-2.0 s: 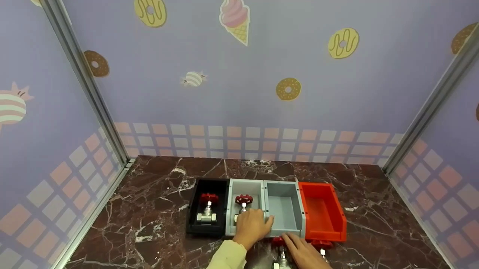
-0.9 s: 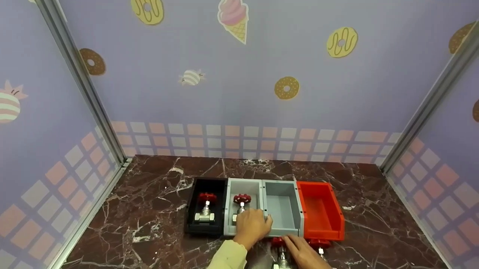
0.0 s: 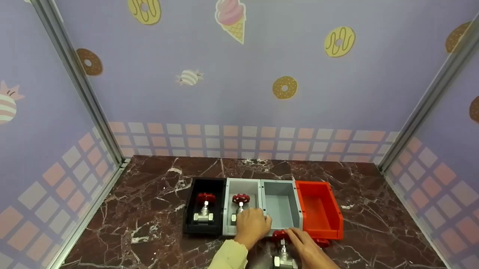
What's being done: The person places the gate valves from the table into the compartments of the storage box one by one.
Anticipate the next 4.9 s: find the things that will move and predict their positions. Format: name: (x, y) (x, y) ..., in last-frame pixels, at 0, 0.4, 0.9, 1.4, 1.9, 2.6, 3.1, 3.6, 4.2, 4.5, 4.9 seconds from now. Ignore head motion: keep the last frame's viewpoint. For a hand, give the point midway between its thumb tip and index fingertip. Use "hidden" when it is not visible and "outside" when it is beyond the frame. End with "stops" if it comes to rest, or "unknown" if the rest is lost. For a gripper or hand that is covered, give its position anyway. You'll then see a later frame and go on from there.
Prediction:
metal gate valve with red handwheel: (283, 250) (285, 244) (286, 231) (285, 225) (285, 221) (282, 213) (280, 211) (278, 209) (274, 208) stops
right hand: (282, 247) (284, 241) (286, 228) (285, 222) (286, 217) (283, 210) (282, 208) (279, 206) (275, 204) (273, 204) (271, 203)

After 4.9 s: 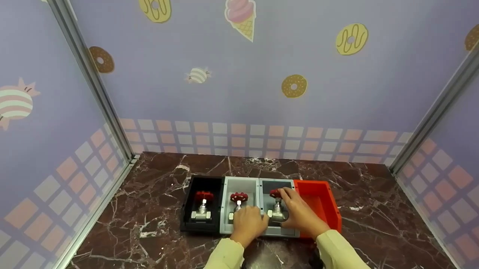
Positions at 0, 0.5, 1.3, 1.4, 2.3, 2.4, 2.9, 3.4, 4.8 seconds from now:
left hand: (258, 213) (259, 213) (258, 212) (259, 213) (259, 214) (259, 214) (261, 209) (274, 212) (295, 217)
right hand: (278, 203) (276, 203) (274, 204) (274, 204) (275, 203) (275, 203) (280, 203) (292, 209) (321, 250)

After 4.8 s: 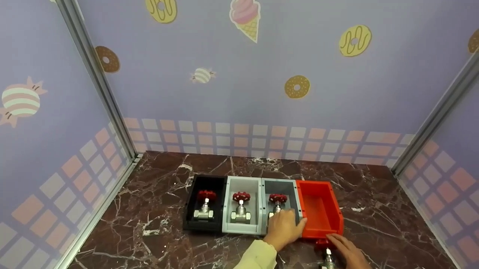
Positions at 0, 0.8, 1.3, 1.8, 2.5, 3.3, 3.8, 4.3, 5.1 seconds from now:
metal gate valve with red handwheel: (328, 256) (328, 256) (328, 256) (328, 256) (327, 254) (328, 248) (327, 243) (325, 234) (322, 222)
right hand: (323, 250) (325, 250) (324, 250) (325, 250) (325, 248) (329, 238) (323, 241) (325, 230) (323, 218)

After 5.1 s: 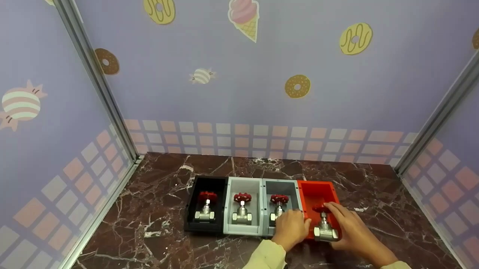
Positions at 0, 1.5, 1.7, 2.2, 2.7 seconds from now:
metal gate valve with red handwheel: (324, 223) (320, 209) (317, 209) (315, 211) (314, 214)
right hand: (325, 219) (319, 206) (316, 206) stops

